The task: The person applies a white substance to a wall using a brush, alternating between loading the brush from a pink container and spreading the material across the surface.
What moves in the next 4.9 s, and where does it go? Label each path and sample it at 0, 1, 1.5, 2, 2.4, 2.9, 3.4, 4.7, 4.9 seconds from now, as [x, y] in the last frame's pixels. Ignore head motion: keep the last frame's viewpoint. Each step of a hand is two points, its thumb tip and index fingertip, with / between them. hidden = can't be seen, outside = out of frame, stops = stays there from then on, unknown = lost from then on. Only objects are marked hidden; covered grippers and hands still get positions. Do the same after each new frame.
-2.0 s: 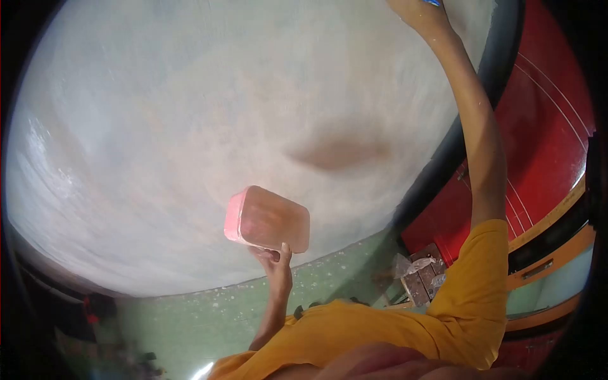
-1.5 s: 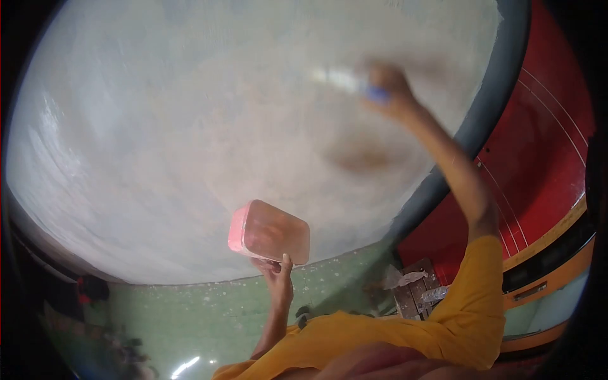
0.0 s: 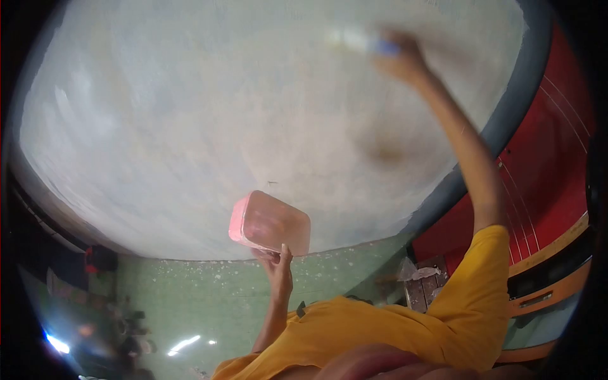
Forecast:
pink plastic container: [270, 223] [265, 234] [260, 238] [258, 238] [258, 244] [258, 244] [259, 246] [263, 222] [293, 214]
paintbrush with blue handle: [363, 42] [360, 24] [357, 22] [321, 131] [309, 138] [316, 60] [330, 30] [349, 199] [374, 226]
left hand: [286, 247]/[255, 238] [278, 257]/[250, 246] [274, 259]/[247, 250] [272, 261]/[245, 252] [273, 264]/[247, 255] [271, 266]/[245, 258] [274, 268]/[248, 260] [282, 247]/[248, 237] [316, 243]/[280, 226]
right hand: [373, 53]/[376, 47] [370, 34]/[367, 25] [360, 31]/[358, 25] [330, 128]/[328, 122] [315, 134]/[304, 127] [321, 64]/[313, 52] [312, 15]/[294, 4] [335, 198]/[339, 185] [364, 218]/[369, 209]

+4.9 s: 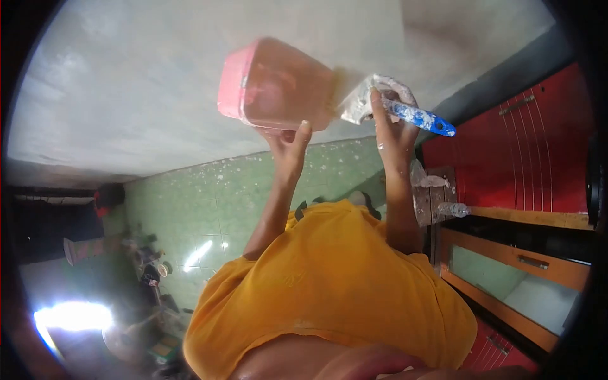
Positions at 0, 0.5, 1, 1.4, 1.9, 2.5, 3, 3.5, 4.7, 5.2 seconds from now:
pink plastic container: [275, 85] [379, 82] [417, 71] [433, 78] [437, 80] [420, 81] [409, 83] [367, 83] [384, 105] [384, 112]
paintbrush with blue handle: [385, 104] [440, 108] [463, 105] [477, 102] hidden outside outside hidden outside [456, 34]
left hand: [305, 122]/[259, 103] [410, 125]/[374, 94] [441, 104]/[398, 84] [453, 106]/[413, 89] [451, 109]/[420, 91] [439, 108]/[399, 94] [428, 110]/[386, 95] [385, 113]/[341, 98] [399, 138]/[367, 121] [400, 142]/[365, 127]
right hand: [372, 91]/[379, 80] [426, 99]/[430, 89] [471, 101]/[464, 95] [481, 98]/[477, 94] unknown

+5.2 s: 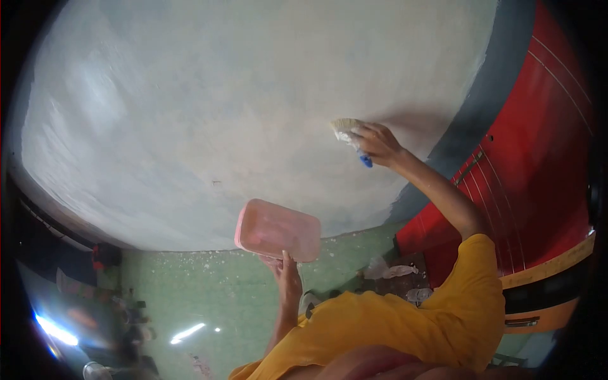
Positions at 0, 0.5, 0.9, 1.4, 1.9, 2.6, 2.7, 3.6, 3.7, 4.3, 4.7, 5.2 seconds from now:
pink plastic container: [278, 231] [279, 230] [278, 232] [279, 233] [278, 233] [273, 232] [272, 232] [272, 233] [272, 232] [276, 208] [303, 221] [314, 222]
paintbrush with blue handle: [352, 140] [353, 81] outside [346, 122] [367, 44] [363, 76] [353, 124] [376, 56] [408, 20] [359, 183] [353, 241] [377, 240]
left hand: [286, 255]/[267, 242] [284, 255]/[271, 241] [286, 255]/[269, 242] [291, 258]/[268, 245] [289, 259]/[268, 245] [278, 254]/[262, 241] [278, 255]/[261, 241] [276, 255]/[259, 240] [277, 255]/[259, 239] [286, 232]/[265, 218] [322, 253]/[294, 229] [330, 250]/[308, 230]
right hand: [361, 137]/[344, 127] [363, 75]/[346, 61] outside [354, 126]/[341, 116] [379, 43]/[370, 30] [375, 77]/[368, 66] [361, 121]/[347, 107] [378, 66]/[377, 58] [377, 5]/outside [349, 182]/[352, 170] [340, 235]/[346, 225] [373, 233]/[376, 228]

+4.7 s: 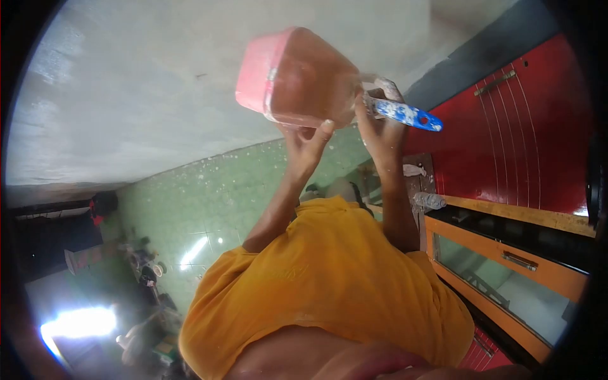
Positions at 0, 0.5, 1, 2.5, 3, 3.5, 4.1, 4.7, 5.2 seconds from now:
pink plastic container: [298, 78] [315, 80] [358, 68] [348, 78] [346, 78] [343, 72] [342, 75] [338, 79] [334, 74]
paintbrush with blue handle: [378, 106] [408, 111] [441, 80] outside hidden hidden hidden outside hidden
left hand: [331, 123]/[286, 93] [343, 120]/[307, 94] [371, 106]/[356, 83] [364, 107]/[327, 93] [362, 108]/[323, 98] [361, 104]/[320, 92] [359, 106]/[317, 96] [356, 105]/[314, 95] [355, 102]/[313, 91]
right hand: [357, 95]/[366, 82] [403, 100]/[406, 94] [452, 76]/[445, 69] outside unknown

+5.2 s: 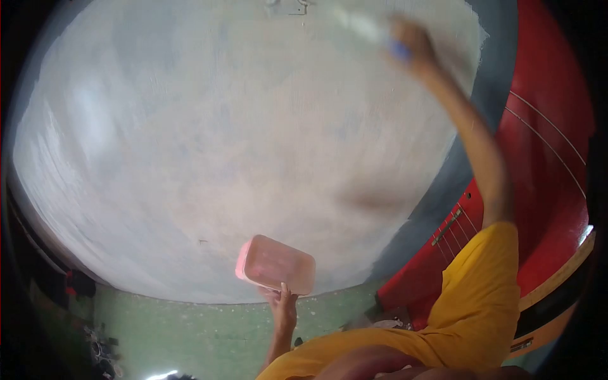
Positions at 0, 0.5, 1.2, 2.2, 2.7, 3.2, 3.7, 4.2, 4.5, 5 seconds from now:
pink plastic container: [275, 265] [276, 263] [275, 267] [314, 252] [344, 254] [363, 239] [348, 237] [337, 234] stops
paintbrush with blue handle: [373, 33] hidden hidden [369, 273] [387, 267] [406, 256] [458, 146] [409, 134] [440, 54] [416, 144]
left hand: [285, 286]/[263, 274] [284, 285]/[262, 272] [283, 288]/[262, 276] [330, 280]/[301, 263] [365, 281]/[341, 260] [378, 262]/[346, 250] [362, 260]/[346, 251] [352, 254]/[324, 247] [351, 253]/[323, 247] [347, 252]/[319, 244]
right hand: [386, 40]/[388, 36] outside outside [359, 266]/[366, 257] [376, 262]/[382, 254] [413, 252]/[409, 248] [453, 143]/[459, 133] [414, 130]/[407, 119] [438, 61]/[435, 55] [417, 145]/[412, 140]

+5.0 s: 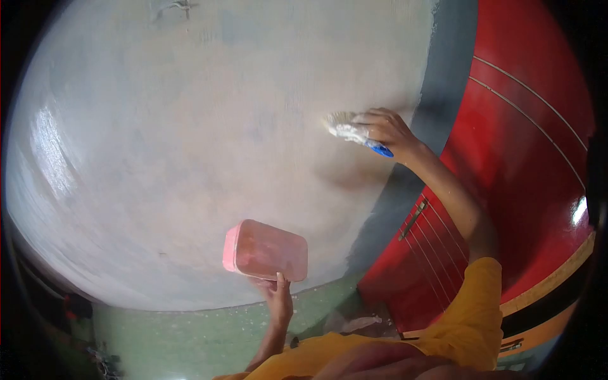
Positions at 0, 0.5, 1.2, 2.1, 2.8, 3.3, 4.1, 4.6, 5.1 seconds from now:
pink plastic container: [266, 251] [263, 252] [263, 256] [254, 265] [248, 270] [231, 268] [210, 276] [198, 292] [197, 297]
paintbrush with blue handle: [359, 136] hidden hidden [321, 91] [298, 118] hidden hidden [239, 82] [232, 140]
left hand: [280, 275]/[253, 264] [279, 276]/[250, 267] [277, 279]/[249, 272] [271, 287]/[242, 278] [262, 292]/[235, 282] [245, 290]/[223, 279] [222, 299]/[204, 285] [208, 316]/[191, 298] [207, 320]/[189, 304]
right hand: [361, 137]/[353, 131] outside outside [331, 89]/[327, 82] [304, 117]/[297, 111] outside outside [246, 90]/[243, 77] [239, 138]/[222, 124]

